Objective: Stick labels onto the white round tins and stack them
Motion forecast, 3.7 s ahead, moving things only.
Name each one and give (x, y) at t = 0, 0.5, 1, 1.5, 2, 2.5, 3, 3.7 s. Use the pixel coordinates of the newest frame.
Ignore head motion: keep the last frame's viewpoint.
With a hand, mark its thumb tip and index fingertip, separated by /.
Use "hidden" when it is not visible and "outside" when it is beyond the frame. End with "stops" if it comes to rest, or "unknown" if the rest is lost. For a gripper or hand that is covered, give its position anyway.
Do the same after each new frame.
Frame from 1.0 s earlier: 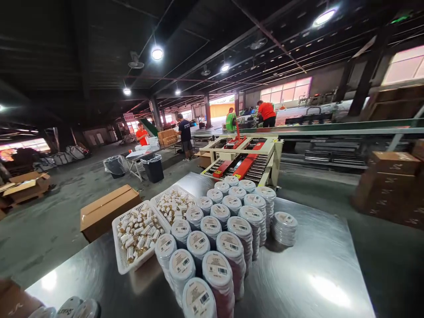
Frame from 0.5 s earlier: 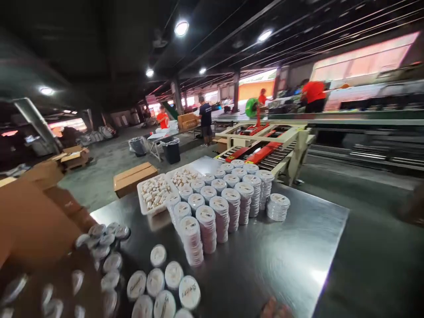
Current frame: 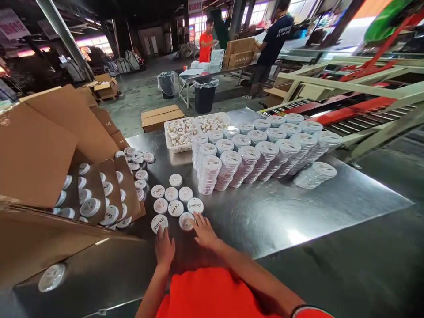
white round tin: (160, 224) (162, 238) (171, 255) (173, 250) (170, 255) (171, 248) (166, 254) (170, 255)
white round tin: (187, 222) (193, 238) (193, 241) (195, 246) (186, 247) stops
white round tin: (195, 206) (195, 206) (195, 206) (195, 206) (195, 206) (199, 210) (207, 244) (205, 241)
left hand: (168, 240)/(165, 229) (164, 245)/(162, 238) (160, 248)/(164, 252) (164, 263)/(175, 244) (173, 265)/(165, 247) (181, 250)/(185, 240) (182, 264)/(181, 244) (173, 264)/(171, 245)
right hand: (197, 240)/(190, 220) (201, 254)/(189, 238) (197, 254)/(192, 237) (201, 260)/(193, 243) (188, 259)/(184, 238) (199, 226)/(192, 211) (203, 229)/(200, 230) (205, 249)/(209, 229)

